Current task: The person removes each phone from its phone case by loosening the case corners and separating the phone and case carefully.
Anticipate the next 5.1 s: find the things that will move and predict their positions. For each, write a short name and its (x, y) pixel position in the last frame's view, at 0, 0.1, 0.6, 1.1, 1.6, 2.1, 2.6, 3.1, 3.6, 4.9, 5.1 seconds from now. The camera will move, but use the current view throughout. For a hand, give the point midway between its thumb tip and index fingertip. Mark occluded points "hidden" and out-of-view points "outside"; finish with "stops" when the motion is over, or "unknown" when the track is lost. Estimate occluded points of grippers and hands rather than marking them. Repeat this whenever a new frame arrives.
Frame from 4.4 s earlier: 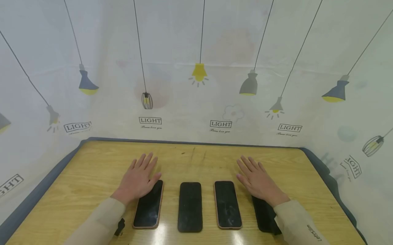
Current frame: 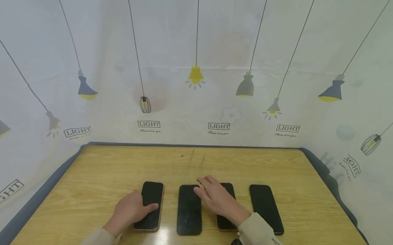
black-screened smartphone with silver edge: (150, 204) (151, 203) (155, 202) (160, 196) (171, 187) (181, 184) (186, 186) (189, 186) stops
pink phone case: (150, 206) (151, 205) (155, 203) (160, 197) (171, 187) (181, 185) (186, 187) (189, 186) stops
left hand: (153, 203) (153, 203) (154, 194) (158, 188) (167, 180) (176, 177) (181, 178) (184, 180) (188, 186) (188, 190) (188, 190)
right hand: (196, 180) (196, 180) (198, 178) (199, 176) (200, 171) (198, 164) (196, 166) (198, 164) (201, 161) stops

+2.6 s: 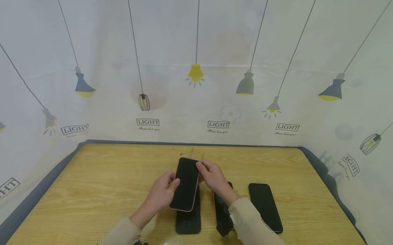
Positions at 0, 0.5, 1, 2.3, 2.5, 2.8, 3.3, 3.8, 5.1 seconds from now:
left hand: (181, 177) (183, 178) (187, 185) (187, 189) (187, 189) (188, 189) (187, 189) (186, 188) (183, 188)

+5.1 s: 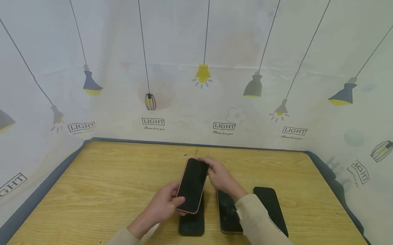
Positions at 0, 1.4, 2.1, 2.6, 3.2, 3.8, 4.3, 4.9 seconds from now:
black-screened smartphone with silver edge: (192, 186) (188, 180) (182, 170) stops
pink phone case: (192, 186) (188, 180) (182, 170) stops
left hand: (187, 189) (185, 183) (180, 175) stops
right hand: (202, 161) (200, 156) (192, 170) (190, 172) (190, 176) (189, 173) (190, 174) (187, 172)

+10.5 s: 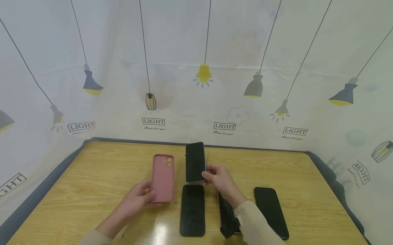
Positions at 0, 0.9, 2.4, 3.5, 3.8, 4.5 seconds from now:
black-screened smartphone with silver edge: (195, 163) (190, 164) (185, 159) stops
pink phone case: (163, 179) (159, 187) (163, 196) (159, 195) (159, 197) (158, 205)
left hand: (160, 185) (156, 195) (159, 202) (155, 203) (155, 204) (155, 212)
right hand: (202, 169) (196, 167) (191, 167) (192, 167) (193, 164) (194, 168)

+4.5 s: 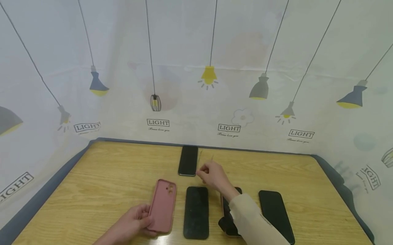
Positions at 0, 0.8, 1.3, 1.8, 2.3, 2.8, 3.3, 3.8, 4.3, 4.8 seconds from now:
smartphone in black case: (196, 212) (196, 212) (196, 212) (196, 212) (196, 212) (199, 212) (200, 210) (200, 207) (197, 203) (196, 201)
left hand: (159, 213) (153, 217) (165, 211) (191, 211) (196, 214) (199, 215) (199, 210) (194, 202) (194, 198) (194, 198)
right hand: (199, 170) (205, 171) (205, 175) (209, 176) (211, 178) (212, 179) (212, 178) (213, 178) (211, 176) (208, 175)

